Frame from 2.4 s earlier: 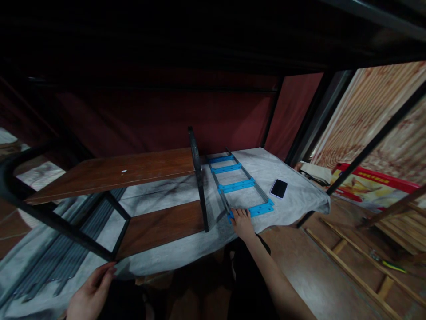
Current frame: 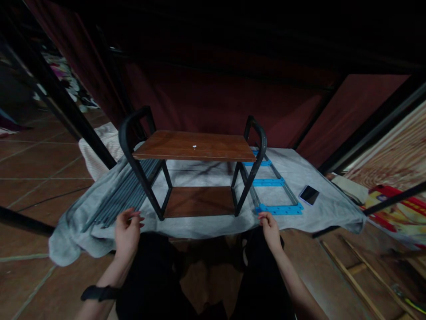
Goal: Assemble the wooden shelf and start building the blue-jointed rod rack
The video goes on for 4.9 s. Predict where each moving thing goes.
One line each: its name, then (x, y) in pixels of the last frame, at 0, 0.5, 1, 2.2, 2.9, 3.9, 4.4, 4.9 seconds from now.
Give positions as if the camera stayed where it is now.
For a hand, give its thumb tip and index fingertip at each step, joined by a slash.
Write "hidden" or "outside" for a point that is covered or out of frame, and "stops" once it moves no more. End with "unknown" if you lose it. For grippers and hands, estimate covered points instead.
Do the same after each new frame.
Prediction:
left hand: (139, 216)/(134, 210) (154, 207)/(154, 208) (160, 214)/(157, 218) (160, 217)/(156, 219) stops
right hand: (262, 218)/(259, 216) (247, 208)/(247, 209) (237, 212)/(240, 215) (238, 215)/(240, 213) (237, 214)/(240, 215) stops

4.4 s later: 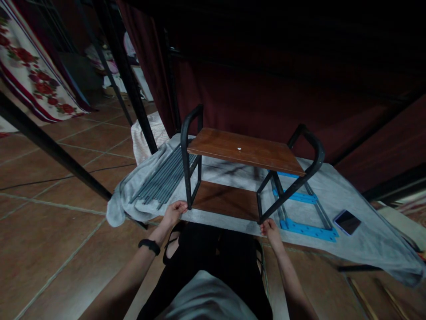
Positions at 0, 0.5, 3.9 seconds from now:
left hand: (189, 206)/(187, 208) (189, 204)/(188, 207) (199, 179)/(197, 183)
right hand: (263, 221)/(263, 224) (262, 220)/(263, 224) (258, 192)/(259, 197)

